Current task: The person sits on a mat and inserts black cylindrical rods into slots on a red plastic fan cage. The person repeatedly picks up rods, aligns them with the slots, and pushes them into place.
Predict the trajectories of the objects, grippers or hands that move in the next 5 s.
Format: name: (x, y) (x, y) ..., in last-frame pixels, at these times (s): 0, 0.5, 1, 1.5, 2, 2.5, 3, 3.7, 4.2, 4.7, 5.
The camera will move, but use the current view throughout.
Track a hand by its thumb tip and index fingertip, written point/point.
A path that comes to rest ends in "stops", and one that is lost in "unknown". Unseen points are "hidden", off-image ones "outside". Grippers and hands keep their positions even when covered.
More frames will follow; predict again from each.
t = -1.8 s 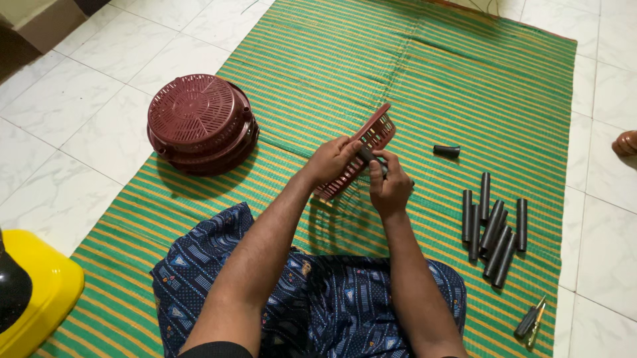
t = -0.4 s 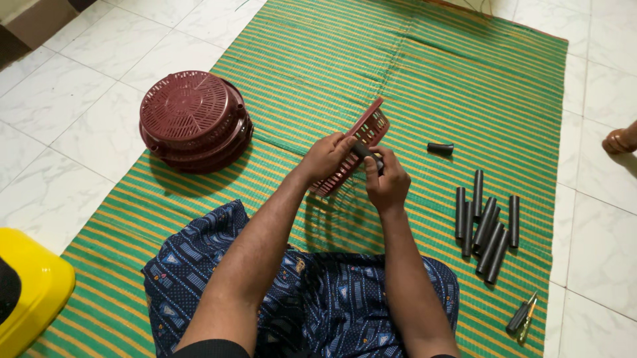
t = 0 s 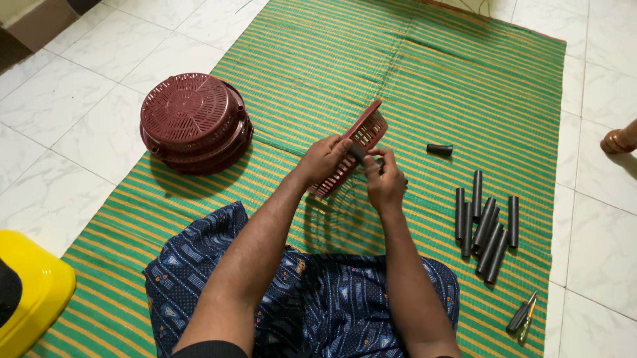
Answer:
red plastic slotted basket: (351, 149) (351, 147) (351, 147) (353, 147) (356, 149) (355, 149) (353, 148) (346, 140) (320, 141) (246, 132) (258, 130)
short black flared rod: (363, 155) (360, 155) (359, 153) (361, 154) (367, 157) (367, 157) (362, 155) (344, 164) (321, 181) (279, 161) (261, 165)
left hand: (350, 140)/(350, 144) (348, 139)/(349, 144) (348, 139)/(349, 144) (352, 140)/(349, 147) (357, 146)/(349, 149) (357, 145)/(351, 150) (352, 143)/(349, 148) (331, 154)/(332, 160) (304, 165)/(314, 169) (250, 160)/(263, 149) (238, 155)/(257, 146)
right hand: (368, 158)/(373, 157) (373, 152)/(363, 170) (368, 150)/(361, 166) (369, 151)/(365, 169) (376, 149)/(366, 166) (381, 150)/(369, 167) (374, 148)/(362, 163) (354, 162)/(354, 173) (317, 189)/(333, 175) (281, 142)/(294, 156) (258, 177)/(278, 155)

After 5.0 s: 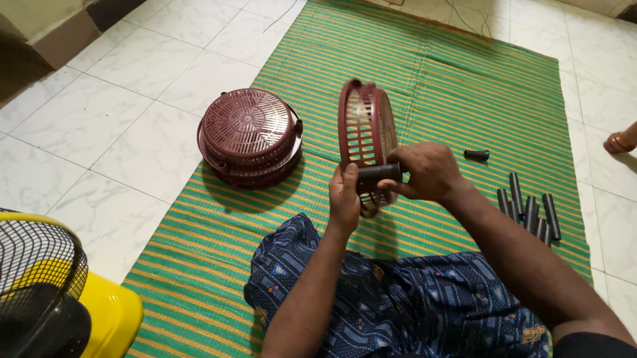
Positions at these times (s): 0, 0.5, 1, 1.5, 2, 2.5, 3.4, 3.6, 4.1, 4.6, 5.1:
red plastic slotted basket: (366, 142) (350, 143) (350, 147) (356, 155) (431, 167) (475, 152) (461, 177) (452, 179) (462, 179) (451, 180) (475, 171)
short black flared rod: (379, 174) (371, 172) (365, 172) (367, 165) (412, 178) (424, 197) (443, 215) (456, 214) (462, 213) (475, 222) (453, 215)
left hand: (349, 165)/(361, 158) (350, 168)/(356, 161) (344, 167)/(351, 161) (338, 169)/(348, 161) (414, 210)/(418, 182) (385, 205)/(377, 205) (432, 192)/(432, 207) (445, 195)/(434, 208) (457, 203)/(434, 202) (463, 204)/(453, 214) (440, 200)/(428, 215)
right hand: (379, 185)/(395, 164) (376, 158)/(381, 168) (374, 152)/(382, 164) (389, 237)/(374, 243) (434, 205)/(426, 185) (456, 199)/(450, 176) (486, 197)/(454, 178) (489, 191)/(457, 175) (494, 191)/(464, 177) (491, 196)/(458, 186) (508, 196)/(474, 174)

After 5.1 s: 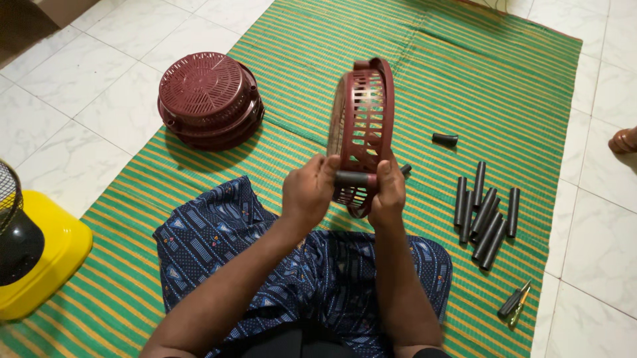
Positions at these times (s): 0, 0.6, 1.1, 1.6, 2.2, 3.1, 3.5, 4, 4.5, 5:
red plastic slotted basket: (362, 133) (362, 133) (342, 147) (335, 154) (325, 150) (367, 138) (364, 128) (383, 118) stops
short black flared rod: (348, 179) (342, 182) (340, 181) (343, 185) (340, 189) (350, 184) (364, 197) (359, 194) (346, 192) (348, 190)
left hand: (329, 161)/(329, 178) (333, 152)/(331, 172) (327, 165)/(318, 164) (333, 172)/(326, 172) (331, 174)/(322, 177) (347, 176)/(336, 170) (353, 179)/(345, 182) (343, 159)/(338, 176) (330, 169)/(333, 191) (332, 174)/(330, 183)
right hand: (386, 160)/(370, 137) (380, 166)/(368, 141) (371, 158)/(352, 148) (383, 164)/(354, 155) (376, 163)/(347, 156) (399, 168)/(378, 148) (415, 176)/(387, 153) (406, 187)/(394, 149) (386, 179)/(385, 154) (387, 185)/(379, 149)

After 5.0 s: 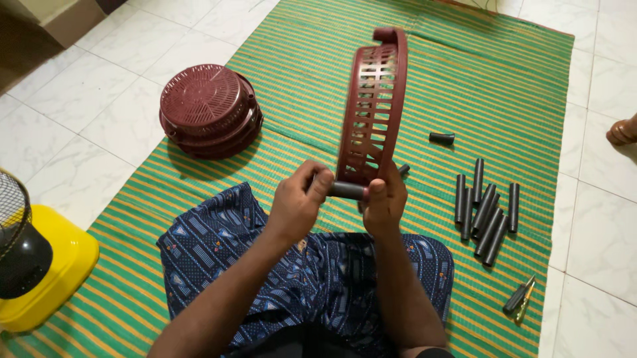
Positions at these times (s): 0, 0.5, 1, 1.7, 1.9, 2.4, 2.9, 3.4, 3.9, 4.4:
red plastic slotted basket: (372, 114) (338, 122) (346, 128) (336, 142) (351, 117) (312, 145) (289, 101) (269, 107) (313, 127) (316, 157)
short black flared rod: (343, 189) (335, 198) (351, 198) (354, 189) (338, 168) (323, 171) (279, 184) (278, 177) (351, 185) (396, 182)
left hand: (326, 174)/(326, 184) (323, 184)/(318, 190) (342, 191)/(333, 191) (350, 180)/(336, 183) (325, 182)/(312, 156) (297, 184)/(286, 165) (268, 159)/(287, 175) (255, 161)/(270, 175) (252, 144)/(243, 136) (238, 141)/(247, 150)
right hand: (380, 183)/(373, 149) (375, 183)/(361, 156) (393, 179)/(372, 159) (392, 169)/(366, 152) (381, 162)/(363, 145) (356, 161)/(331, 153) (272, 180)/(281, 161) (280, 152)/(278, 139) (383, 151)/(350, 141) (421, 146)/(395, 144)

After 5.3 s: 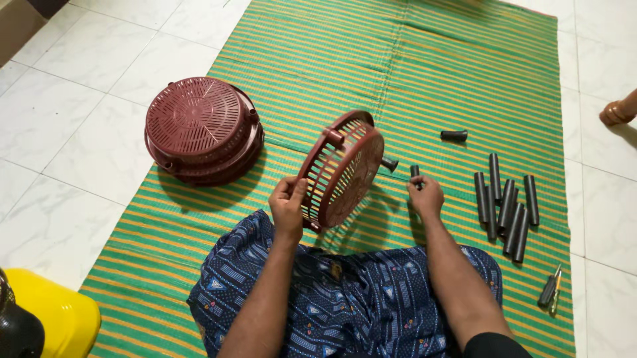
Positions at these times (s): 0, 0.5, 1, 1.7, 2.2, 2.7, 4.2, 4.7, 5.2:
red plastic slotted basket: (340, 171) (359, 185) (350, 197) (331, 190) (327, 180) (337, 182) (376, 187) (371, 188) (370, 189)
short black flared rod: (389, 164) (394, 178) (383, 173) (362, 155) (348, 147) (366, 154) hidden (405, 180) (405, 182)
short black flared rod: (416, 176) (415, 179) (366, 202) (364, 211) (362, 204) (358, 208) (417, 164) (415, 160) (410, 162)
left hand: (302, 180)/(304, 180) (338, 199)/(333, 171) (342, 213)/(338, 178) (320, 203)/(312, 169) (322, 207)/(311, 174) (322, 204)/(327, 186) (391, 152)/(398, 143) stops
right hand: (407, 183)/(413, 180) (409, 189)/(417, 167) (368, 214)/(365, 191) (362, 225)/(368, 206) (359, 213)/(364, 197) (359, 217)/(362, 203) (414, 181)/(430, 162) (412, 179)/(429, 159) (416, 170)/(419, 155)

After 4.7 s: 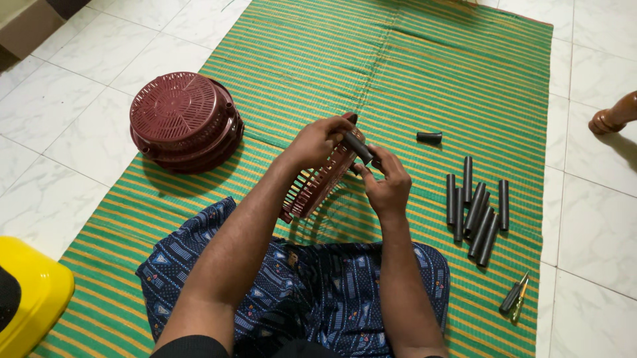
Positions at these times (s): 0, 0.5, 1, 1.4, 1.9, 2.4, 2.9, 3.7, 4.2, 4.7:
left hand: (340, 137)/(351, 129) (341, 139)/(350, 132) (339, 138)/(347, 130) (339, 138)/(344, 131) (335, 144)/(340, 134) (335, 146)/(342, 132) stops
right hand: (355, 166)/(370, 145) (362, 157)/(370, 144) (358, 161)/(368, 151) (372, 157)/(367, 154) (359, 163)/(373, 145) (353, 163)/(368, 149) (348, 169)/(371, 149) (350, 163)/(367, 150) (349, 168)/(365, 155) (352, 160)/(362, 159)

